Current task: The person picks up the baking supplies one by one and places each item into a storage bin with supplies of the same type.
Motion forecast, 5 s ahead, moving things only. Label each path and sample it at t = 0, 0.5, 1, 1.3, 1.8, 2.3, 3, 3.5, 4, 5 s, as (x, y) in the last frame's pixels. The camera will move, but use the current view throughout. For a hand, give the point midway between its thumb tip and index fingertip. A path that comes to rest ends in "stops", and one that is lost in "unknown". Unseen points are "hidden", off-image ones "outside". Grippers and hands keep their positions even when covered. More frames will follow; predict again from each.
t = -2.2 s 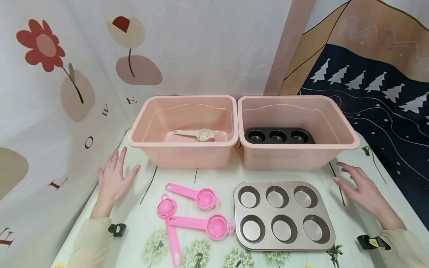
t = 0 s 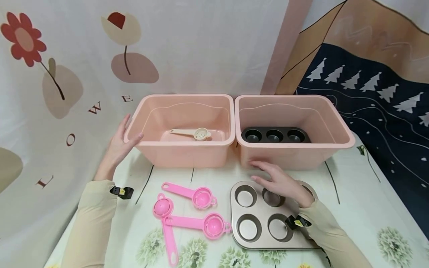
pink egg separator: (193, 195) (193, 195) (193, 195) (193, 195) (193, 195) (193, 194) (192, 197) (195, 192) (198, 190) (201, 184)
right hand: (245, 171) (226, 174) (209, 180) (200, 184) (191, 194) (193, 196) (193, 202) (198, 197) (202, 194) (206, 187)

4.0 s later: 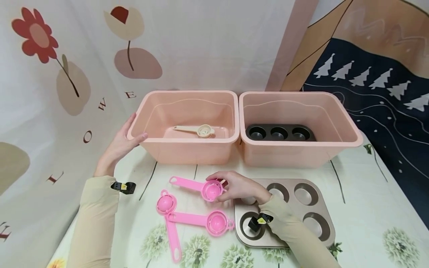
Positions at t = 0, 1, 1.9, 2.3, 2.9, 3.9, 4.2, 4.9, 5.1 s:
pink egg separator: (202, 188) (205, 181) (201, 169) (201, 158) (199, 146) (197, 123) stops
right hand: (205, 191) (210, 184) (207, 174) (208, 164) (207, 152) (201, 127) (201, 123) stops

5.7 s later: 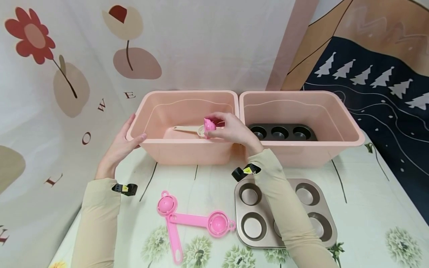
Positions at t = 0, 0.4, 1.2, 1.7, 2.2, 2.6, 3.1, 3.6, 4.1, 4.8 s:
pink egg separator: (209, 128) (193, 136) stops
right hand: (200, 126) (200, 124) (203, 125) (207, 129) (212, 142) (213, 152) (211, 165) (206, 179) (202, 190) (199, 210)

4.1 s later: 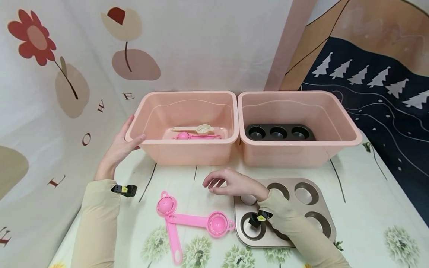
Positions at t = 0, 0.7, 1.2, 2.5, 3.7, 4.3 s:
pink egg separator: (203, 222) (203, 222) (203, 222) (202, 225) (207, 212) (209, 205)
right hand: (201, 190) (198, 210) (194, 220) (190, 224) (195, 212) (197, 204)

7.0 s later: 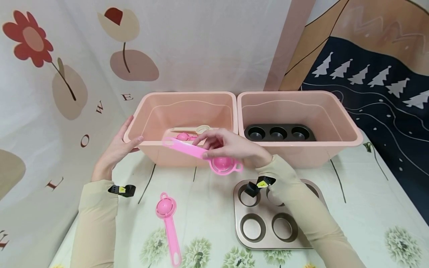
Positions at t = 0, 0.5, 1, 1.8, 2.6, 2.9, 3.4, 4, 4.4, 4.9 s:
pink egg separator: (206, 155) (204, 142) (204, 133) (205, 114) (204, 115) (205, 119) (193, 136) stops
right hand: (192, 152) (190, 140) (190, 130) (193, 107) (196, 107) (198, 111) (200, 115) (199, 115) (199, 116) (195, 121)

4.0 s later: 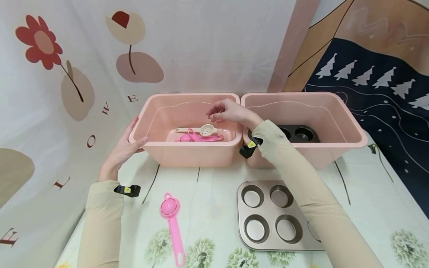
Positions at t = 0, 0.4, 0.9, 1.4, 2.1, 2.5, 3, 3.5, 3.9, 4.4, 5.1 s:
right hand: (203, 116) (203, 117) (199, 122) (193, 131) (188, 147) (187, 156) (185, 169) (185, 181) (186, 190) (186, 197) (177, 215)

